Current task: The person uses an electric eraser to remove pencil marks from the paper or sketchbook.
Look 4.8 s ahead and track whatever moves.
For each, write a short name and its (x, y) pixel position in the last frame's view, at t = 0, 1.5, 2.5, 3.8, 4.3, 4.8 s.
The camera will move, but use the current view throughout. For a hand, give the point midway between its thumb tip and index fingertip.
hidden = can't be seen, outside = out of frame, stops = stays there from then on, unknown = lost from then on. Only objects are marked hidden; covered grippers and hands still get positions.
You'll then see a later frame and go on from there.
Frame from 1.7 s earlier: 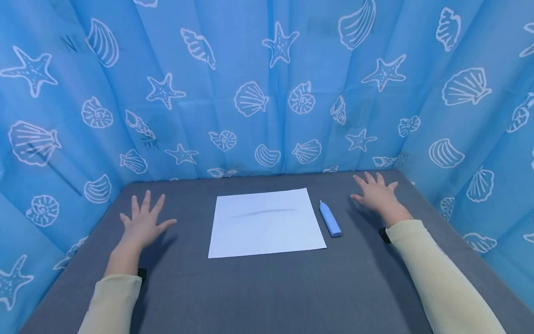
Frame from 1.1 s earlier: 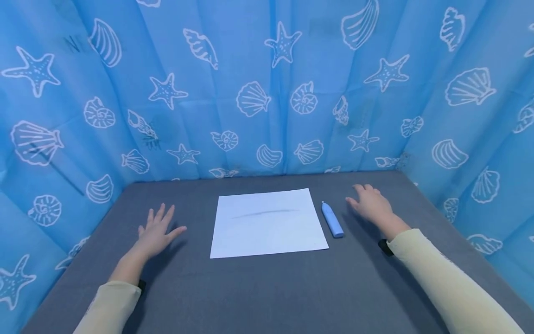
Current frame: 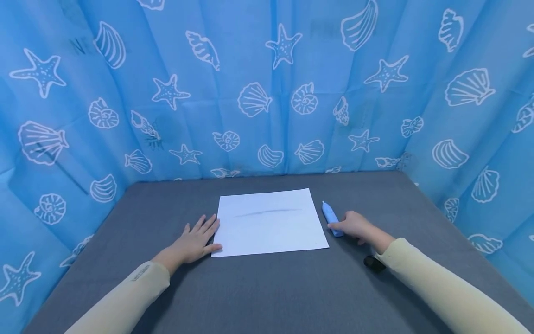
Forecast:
light blue electric eraser: (332, 220) (333, 198) (331, 188) (322, 198) stops
right hand: (343, 227) (342, 187) (330, 184) (314, 203) stops

